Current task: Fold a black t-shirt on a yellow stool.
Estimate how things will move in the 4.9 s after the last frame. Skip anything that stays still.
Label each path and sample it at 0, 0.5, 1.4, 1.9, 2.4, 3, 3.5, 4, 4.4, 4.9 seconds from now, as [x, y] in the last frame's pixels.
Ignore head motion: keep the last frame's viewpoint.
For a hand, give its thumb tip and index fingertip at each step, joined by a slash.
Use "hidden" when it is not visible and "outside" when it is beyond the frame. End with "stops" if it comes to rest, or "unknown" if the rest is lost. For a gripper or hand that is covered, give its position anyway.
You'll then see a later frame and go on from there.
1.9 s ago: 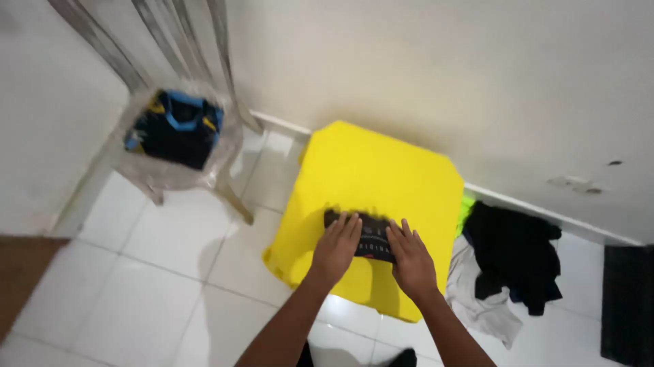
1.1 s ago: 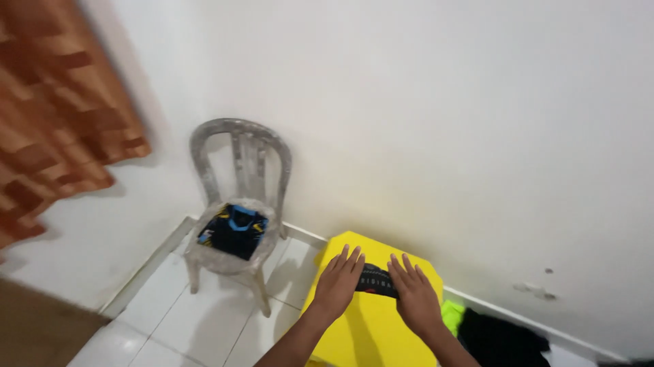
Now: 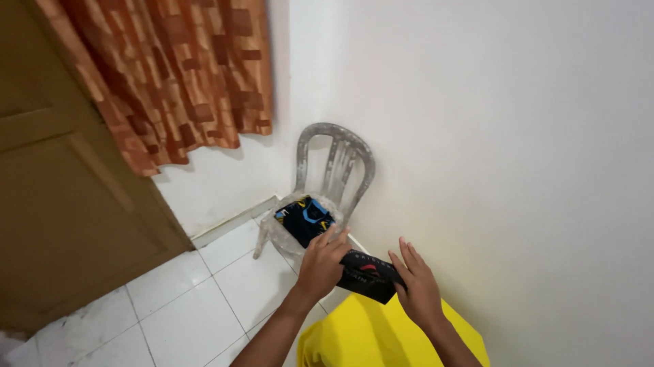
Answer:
folded black Quiksilver t-shirt: [368, 276] [327, 256] [281, 200] [298, 172] [300, 164] [292, 165] [295, 183] [309, 189] [302, 213] [302, 219]
left hand: [337, 263]/[348, 249] [295, 245]/[308, 225] [258, 180]/[264, 172] [278, 159]/[283, 151] [285, 149]/[291, 144] [283, 147]/[288, 147] [286, 171]/[292, 171] [295, 186]/[300, 184] [281, 215]/[287, 213] [277, 218]/[284, 217]
right hand: [396, 281]/[390, 253] [354, 257]/[347, 235] [300, 200]/[299, 184] [314, 172]/[313, 160] [314, 162]/[315, 153] [304, 168]/[307, 160] [307, 185]/[309, 177] [314, 201]/[317, 193] [298, 230]/[302, 222] [291, 240]/[301, 234]

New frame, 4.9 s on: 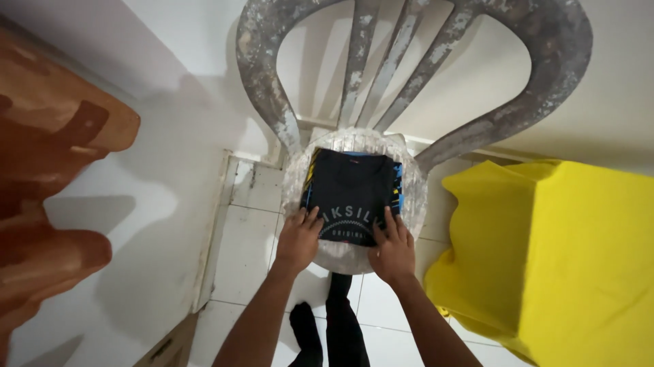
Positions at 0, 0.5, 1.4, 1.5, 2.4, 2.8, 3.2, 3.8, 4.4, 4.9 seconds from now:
left hand: [315, 234]/[320, 220] [285, 267]/[288, 248] [303, 254]/[306, 233] [312, 250]/[313, 227] [344, 235]/[331, 203] [332, 234]/[317, 200] [346, 237]/[344, 206] [289, 236]/[282, 199] [315, 213]/[299, 150] [569, 308]/[556, 176]
right hand: [374, 249]/[375, 225] [375, 266]/[379, 235] [351, 256]/[360, 229] [347, 249]/[356, 222] [343, 222]/[358, 197] [366, 231]/[379, 209] [355, 231]/[366, 205] [381, 251]/[394, 215] [505, 259]/[544, 189] outside

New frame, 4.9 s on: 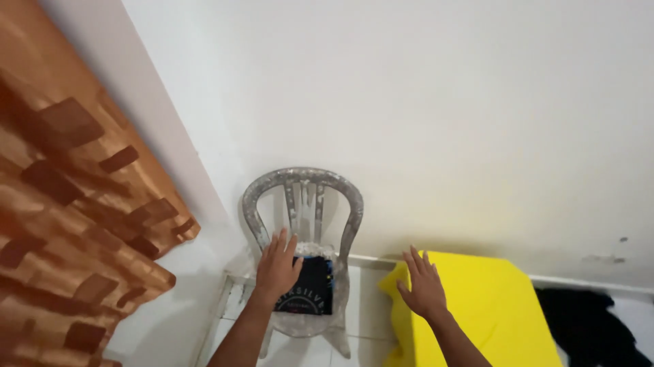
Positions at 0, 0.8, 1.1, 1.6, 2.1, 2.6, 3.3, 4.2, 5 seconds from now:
left hand: [300, 258]/[294, 236] [347, 360]/[331, 325] outside outside outside outside outside outside outside
right hand: [398, 284]/[406, 252] [489, 333]/[496, 296] outside/[546, 353] outside outside outside outside outside outside

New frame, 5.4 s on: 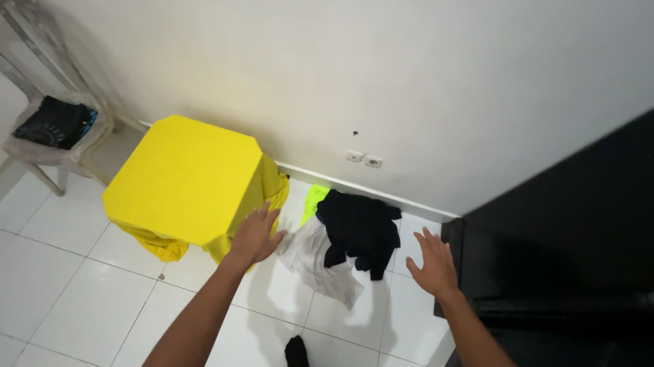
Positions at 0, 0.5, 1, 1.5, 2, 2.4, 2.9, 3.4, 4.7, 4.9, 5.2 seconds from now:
left hand: [283, 234]/[276, 210] [297, 243]/[285, 221] [326, 268]/[312, 248] [339, 278]/[329, 261] [346, 279]/[339, 267] [353, 271]/[343, 263] [355, 266]/[345, 259] [356, 265]/[345, 259] [355, 264]/[346, 257] [351, 260]/[348, 257] [347, 258]/[346, 255]
right hand: [409, 259]/[417, 233] [410, 242]/[411, 214] [419, 245]/[415, 222] [415, 255]/[412, 235] [391, 266]/[389, 250] [370, 261]/[364, 248] [359, 261]/[351, 254] [358, 262]/[349, 255] [357, 259]/[349, 250] stops

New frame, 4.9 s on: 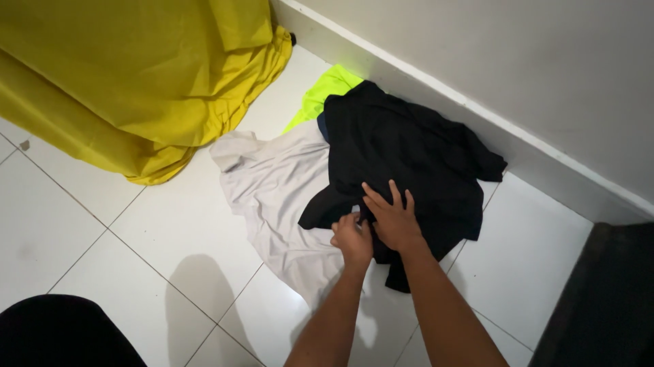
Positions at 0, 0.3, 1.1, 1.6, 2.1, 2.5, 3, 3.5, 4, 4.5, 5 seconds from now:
left hand: [365, 222]/[360, 213] [354, 213]/[354, 206] [306, 201]/[307, 191] [347, 221]/[343, 206] [360, 224]/[357, 202] [367, 209]/[372, 165] [344, 201]/[358, 180] [333, 167]/[342, 155] [316, 130]/[328, 121] unknown
right hand: [379, 225]/[367, 198] [380, 227]/[374, 192] [410, 214]/[419, 179] [401, 216]/[396, 182] [409, 206]/[421, 180] [377, 199]/[372, 193] [391, 222]/[407, 179] [427, 211]/[437, 169] [454, 199]/[467, 146] unknown

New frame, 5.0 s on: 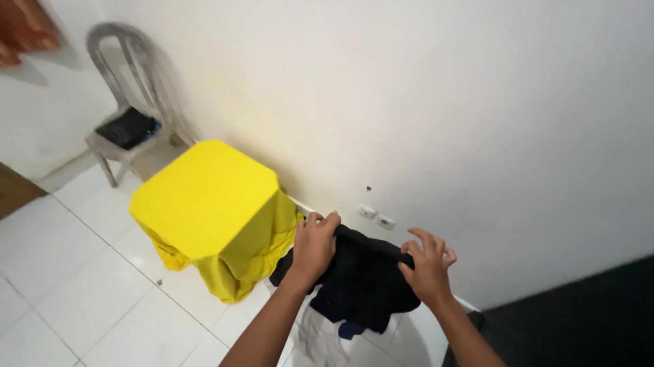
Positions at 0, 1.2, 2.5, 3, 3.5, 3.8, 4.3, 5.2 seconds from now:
plain black t-shirt: [363, 273] [369, 281] [389, 290] [408, 273] [386, 295] [372, 291] [388, 290] [397, 300]
left hand: [332, 236]/[338, 219] [351, 215]/[353, 208] [383, 267]/[371, 241] [396, 258]/[392, 251] [403, 231]/[407, 223] [392, 220]/[397, 212] [355, 270]/[353, 258] [392, 254]/[392, 254]
right hand: [402, 265]/[405, 255] [418, 246]/[419, 226] [423, 238]/[421, 231] [435, 240]/[436, 233] [420, 261]/[422, 247] [403, 273]/[405, 269] [429, 253]/[432, 254] [440, 279]/[446, 278]

